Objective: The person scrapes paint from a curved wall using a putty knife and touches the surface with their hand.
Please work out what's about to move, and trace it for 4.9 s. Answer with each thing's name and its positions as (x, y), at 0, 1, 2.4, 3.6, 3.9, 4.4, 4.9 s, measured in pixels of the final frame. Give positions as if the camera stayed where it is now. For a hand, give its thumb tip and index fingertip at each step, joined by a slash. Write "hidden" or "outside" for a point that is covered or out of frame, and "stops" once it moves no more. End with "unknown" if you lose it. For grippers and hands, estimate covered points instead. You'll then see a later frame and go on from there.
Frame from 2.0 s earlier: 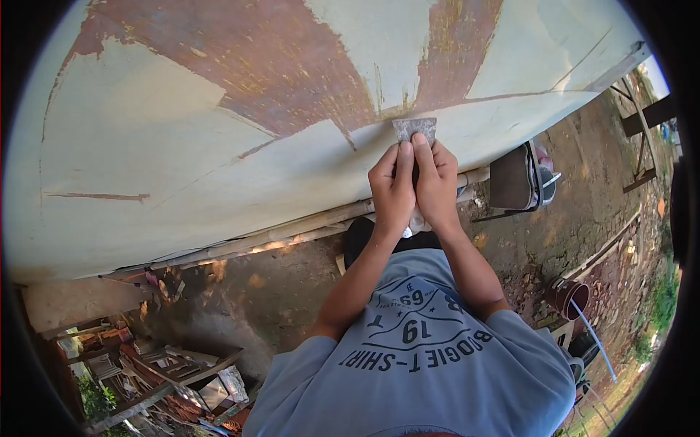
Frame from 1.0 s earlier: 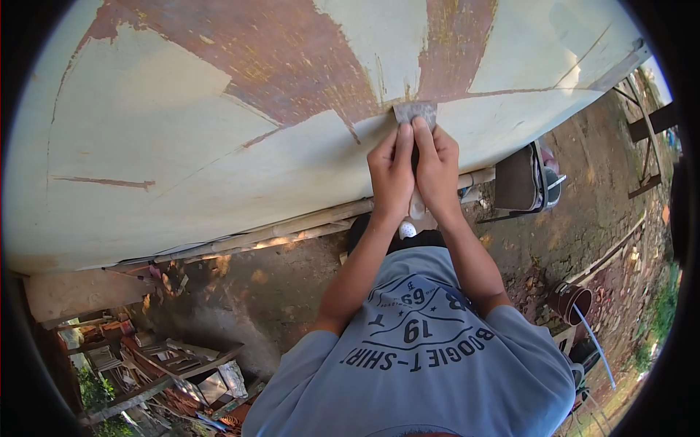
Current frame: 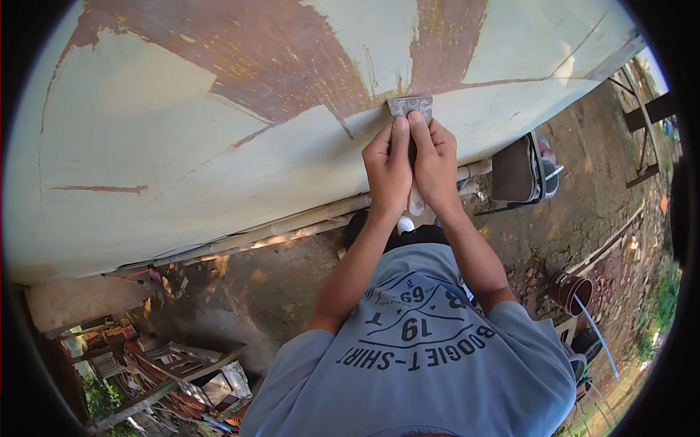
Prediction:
metal putty knife with wooden handle: (410, 111) (413, 117) (416, 119) (413, 149) (411, 140) (424, 105) (426, 99)
left hand: (399, 121)/(415, 141) (401, 124)/(411, 148) (405, 122)/(414, 147) (405, 160)/(411, 174) (405, 154)/(401, 151) (420, 147)/(400, 112) (416, 141)/(401, 105)
right hand: (414, 118)/(406, 143) (414, 113)/(405, 138) (419, 120)/(406, 142) (417, 151)/(403, 163) (414, 141)/(405, 149) (418, 108)/(413, 116) (419, 97)/(412, 107)

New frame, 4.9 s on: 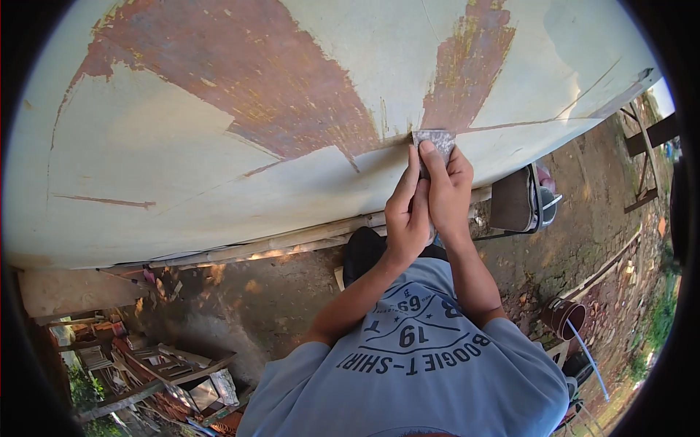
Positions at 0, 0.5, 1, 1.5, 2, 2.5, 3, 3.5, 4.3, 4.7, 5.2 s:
metal putty knife with wooden handle: (433, 143) (433, 137) (436, 139) (432, 146) (439, 129) (432, 149) (428, 142) (437, 135) (428, 147) (435, 142) (441, 125)
right hand: (427, 142)/(419, 150) (428, 139)/(420, 150) (432, 138)/(423, 154) (424, 141)/(419, 158) (433, 132)/(425, 148) (425, 147)/(419, 163) (421, 145)/(415, 159) (430, 133)/(424, 151) (423, 145)/(415, 160) (428, 135)/(420, 150) (434, 127)/(427, 145)

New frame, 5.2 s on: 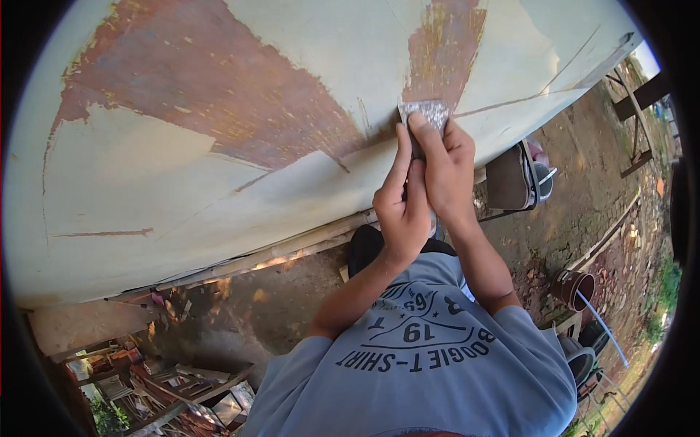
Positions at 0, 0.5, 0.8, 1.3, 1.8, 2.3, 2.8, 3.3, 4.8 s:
metal putty knife with wooden handle: (424, 116) (427, 100) (424, 110) (442, 224) (455, 226) (473, 238) (464, 239) (463, 224) (398, 147)
left hand: (416, 167)/(400, 131) (415, 159)/(400, 121) (415, 160)/(398, 123) (417, 221)/(412, 201) (424, 148)/(416, 109) (416, 124)/(364, 76) (450, 123)/(435, 69) (449, 139)/(437, 91) (396, 173)/(397, 156)
right hand: (417, 119)/(413, 138) (419, 101)/(411, 117) (417, 113)/(411, 128) (434, 204)/(434, 214) (455, 214)/(450, 218) (475, 224)/(472, 227) (467, 224)/(464, 227) (467, 213)/(458, 217) (405, 150)/(403, 155)

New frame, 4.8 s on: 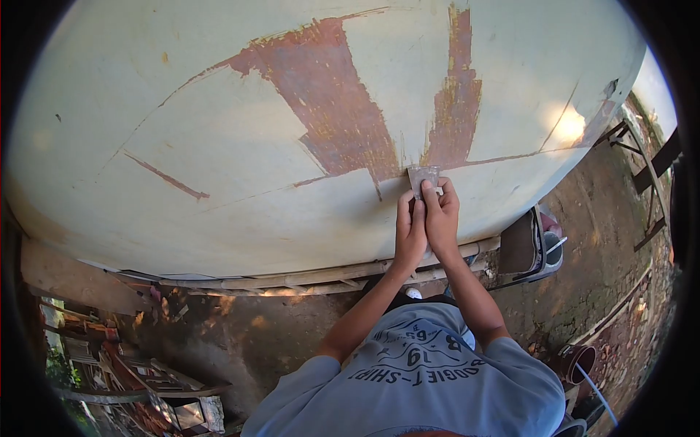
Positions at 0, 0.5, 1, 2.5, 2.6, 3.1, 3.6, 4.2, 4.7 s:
metal putty knife with wooden handle: (422, 181) (423, 179) (423, 170) (419, 174) (418, 179) (418, 165) (417, 170) (416, 162) (413, 176)
left hand: (418, 202)/(420, 190) (417, 202)/(417, 193) (419, 195)/(419, 184) (416, 198)/(415, 189) (413, 202)/(413, 194) (413, 195)/(411, 184) (413, 192)/(410, 182) (412, 187)/(409, 175) (409, 199)/(407, 188)
right hand: (427, 182)/(425, 187) (426, 178)/(420, 180) (426, 171)/(421, 174) (421, 175)/(416, 178) (421, 178)/(416, 181) (420, 175)/(415, 177) (420, 168)/(414, 172) (420, 164)/(414, 163) (416, 172)/(411, 172)

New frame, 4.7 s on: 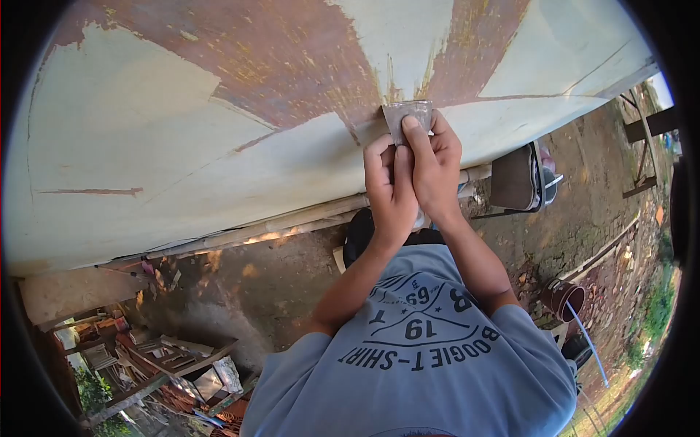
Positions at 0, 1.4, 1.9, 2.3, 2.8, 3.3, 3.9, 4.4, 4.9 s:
metal putty knife with wooden handle: (406, 118) (408, 121) (406, 103) (406, 108) (403, 87) (462, 218) (471, 218) (428, 156) (422, 162)
left hand: (400, 150)/(397, 134) (403, 150)/(398, 132) (398, 141)/(394, 124) (399, 141)/(395, 121) (397, 127)/(393, 108) (379, 180)/(379, 174) (414, 219)/(415, 187) (426, 164)/(431, 169) (392, 154)/(401, 161)
right hand: (411, 113)/(402, 112) (410, 118)/(402, 122) (412, 109)/(402, 109) (412, 105)/(401, 110) (409, 92)/(398, 96) (460, 198)/(456, 208) (474, 200)/(470, 208) (431, 157)/(423, 163) (461, 191)/(460, 179)

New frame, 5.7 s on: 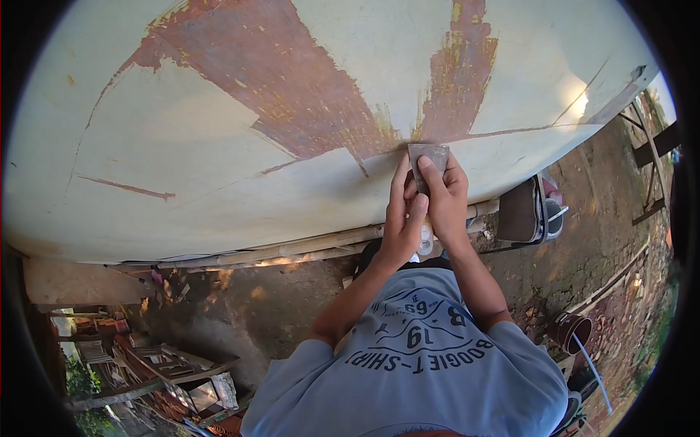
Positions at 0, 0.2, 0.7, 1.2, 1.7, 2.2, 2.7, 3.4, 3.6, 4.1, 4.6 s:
metal putty knife with wooden handle: (428, 160) (425, 154) (424, 154) (425, 155) (428, 148) (426, 149) (427, 152) (429, 130) (427, 144) (430, 134) (431, 125)
left hand: (420, 195)/(407, 156) (416, 188)/(400, 152) (408, 184)/(402, 153) (409, 186)/(403, 155) (411, 179)/(404, 148) (408, 177)/(399, 145) (410, 174)/(400, 144) (413, 170)/(403, 137) (412, 175)/(402, 142) (415, 174)/(405, 140) (416, 165)/(403, 131)
right hand: (423, 160)/(416, 158) (419, 153)/(413, 153) (418, 152)/(413, 153) (419, 157)/(414, 160) (419, 146)/(414, 156) (419, 146)/(413, 157) (419, 144)/(416, 159) (419, 130)/(417, 147) (418, 134)/(416, 150) (420, 132)/(416, 146) (421, 126)/(417, 141)

